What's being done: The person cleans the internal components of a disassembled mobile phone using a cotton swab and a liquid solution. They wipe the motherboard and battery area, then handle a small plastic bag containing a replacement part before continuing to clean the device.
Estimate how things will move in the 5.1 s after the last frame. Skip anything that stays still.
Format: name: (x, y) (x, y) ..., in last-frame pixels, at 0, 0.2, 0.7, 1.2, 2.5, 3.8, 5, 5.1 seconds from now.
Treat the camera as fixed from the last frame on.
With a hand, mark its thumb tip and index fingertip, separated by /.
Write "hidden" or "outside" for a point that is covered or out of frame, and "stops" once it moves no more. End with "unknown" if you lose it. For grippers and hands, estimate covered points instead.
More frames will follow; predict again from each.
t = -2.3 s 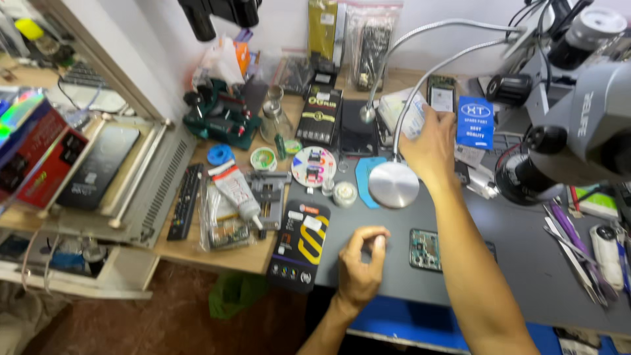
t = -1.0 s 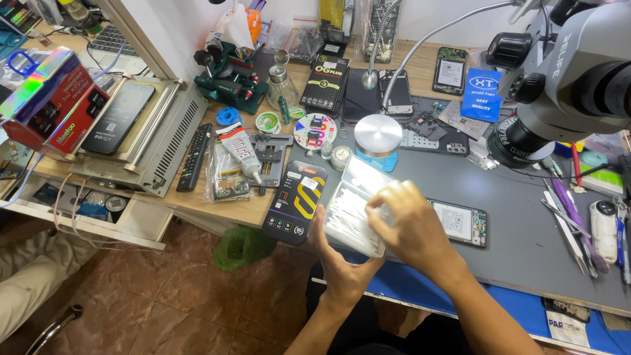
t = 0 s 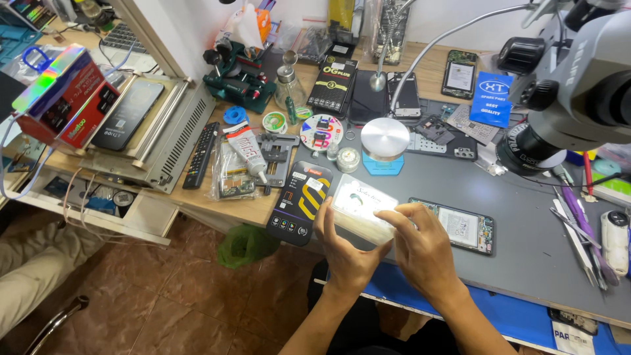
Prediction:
clear plastic box of cotton swabs: (362, 209) (364, 209) (371, 206) (421, 73) (427, 47) stops
white cotton swab: hidden hidden hidden hidden (433, 150) (407, 210) (397, 207) (398, 208)
small clear dropper bottle: (332, 153) (332, 153) (332, 153) (332, 153) (332, 153) (369, 204) stops
left hand: (394, 239)/(328, 215) (366, 237)/(333, 215) (364, 235)/(341, 212) (378, 215)/(361, 192) (326, 159)/(322, 136) (367, 217)/(371, 202) stops
right hand: (404, 227)/(382, 218) (366, 238)/(375, 220) (366, 234)/(384, 218) (419, 94)/(436, 78) (436, 172)/(426, 168) (418, 220)/(417, 213) (409, 216)/(406, 210) (409, 216)/(406, 211)

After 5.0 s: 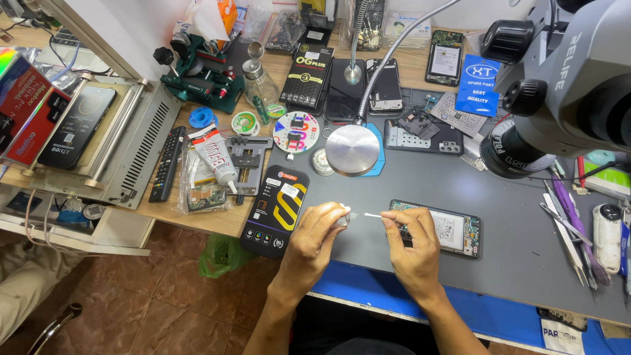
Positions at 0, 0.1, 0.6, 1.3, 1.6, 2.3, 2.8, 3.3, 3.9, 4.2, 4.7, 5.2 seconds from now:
white cotton swab: (377, 216) (377, 217) (376, 218) (378, 218) (377, 219) (375, 219) (377, 219) (411, 229) (517, 230) (516, 225) (488, 225) (474, 220)
small clear dropper bottle: (342, 218) (341, 217) (341, 219) (338, 221) (337, 222) (337, 221) (336, 220) (331, 206) (351, 198) stops
opened phone with exposed white battery and motherboard: (437, 229) (437, 229) (437, 229) (437, 229) (437, 229) (437, 229) (437, 229) (437, 229) (437, 229) (434, 228) (417, 232) (415, 233)
left hand: (341, 230)/(348, 215) (340, 230)/(345, 214) (340, 231)/(346, 215) (341, 234)/(342, 217) (340, 233)/(343, 218) (341, 232)/(345, 217) (339, 232)/(342, 217) (334, 219)/(336, 198) (350, 217)/(322, 193) (451, 265)/(447, 221) (428, 263)/(436, 210) (427, 263)/(429, 212)
right hand: (389, 225)/(386, 219) (390, 226)/(386, 219) (388, 227)/(386, 222) (392, 229)/(388, 226) (391, 230)/(385, 228) (389, 229)/(384, 228) (390, 230)/(386, 227) (425, 245)/(415, 236) (514, 238)/(509, 225) (512, 232)/(506, 225) (480, 234)/(477, 227) (465, 226)/(463, 227)

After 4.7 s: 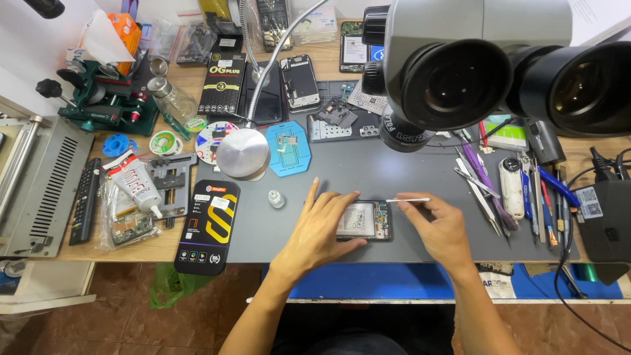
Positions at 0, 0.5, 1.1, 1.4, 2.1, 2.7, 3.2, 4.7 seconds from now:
white cotton swab: (408, 200) (396, 198) (394, 200) stops
left hand: (362, 248)/(358, 196) (360, 249)/(350, 199) stops
right hand: (403, 210)/(400, 204) (389, 206)/(389, 207) (387, 207)/(388, 208) (388, 207)/(388, 208) (387, 211)/(388, 209) (389, 207)/(385, 211) (389, 207)/(385, 210) (386, 212)/(387, 211)

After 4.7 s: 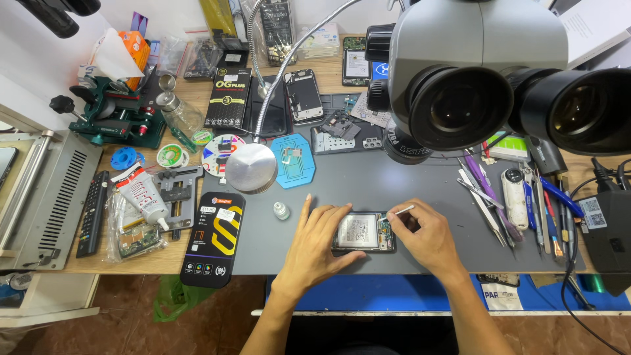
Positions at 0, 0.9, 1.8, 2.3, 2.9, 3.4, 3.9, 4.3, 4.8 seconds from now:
right hand: (389, 221)/(391, 221) (390, 216)/(391, 217) (395, 214)/(395, 215) (392, 215)/(392, 215) (389, 219)/(393, 220) (391, 217)/(393, 216) (392, 218)/(392, 215) (403, 220)/(399, 211) (395, 222)/(393, 219)

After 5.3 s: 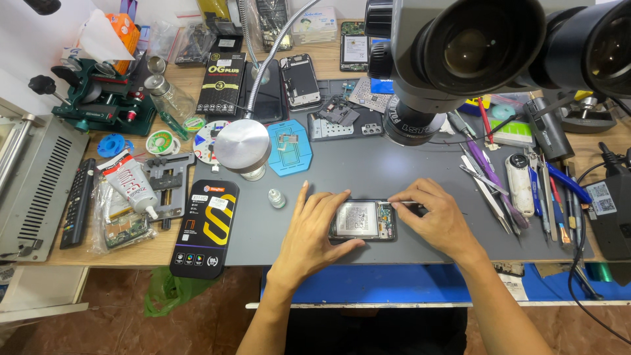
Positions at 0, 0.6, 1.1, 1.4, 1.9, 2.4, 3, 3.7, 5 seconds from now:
white cotton swab: (396, 202) (395, 201) (395, 200) (396, 200) (397, 201) (423, 203) (395, 202) (394, 201) (430, 202)
right hand: (396, 210)/(393, 207) (395, 209)/(393, 206) (395, 208)/(393, 205) (396, 209)/(394, 206) (396, 209)/(394, 206) (421, 211)/(409, 206) (399, 208)/(393, 207) (399, 207)/(393, 206) (437, 206)/(428, 203)

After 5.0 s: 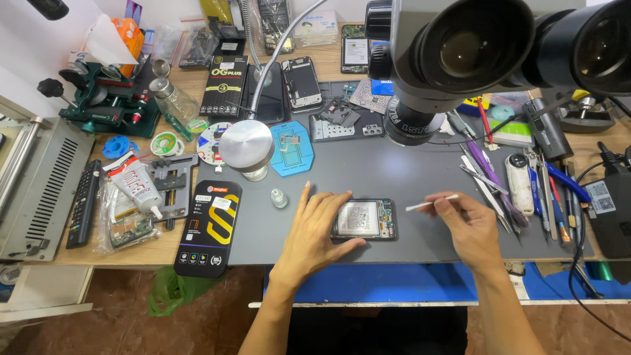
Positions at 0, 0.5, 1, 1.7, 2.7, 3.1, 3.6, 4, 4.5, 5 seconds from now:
white cotton swab: (432, 202) (390, 202) stops
right hand: (439, 205)/(430, 203) (395, 210)/(394, 205) (398, 211)/(396, 208) stops

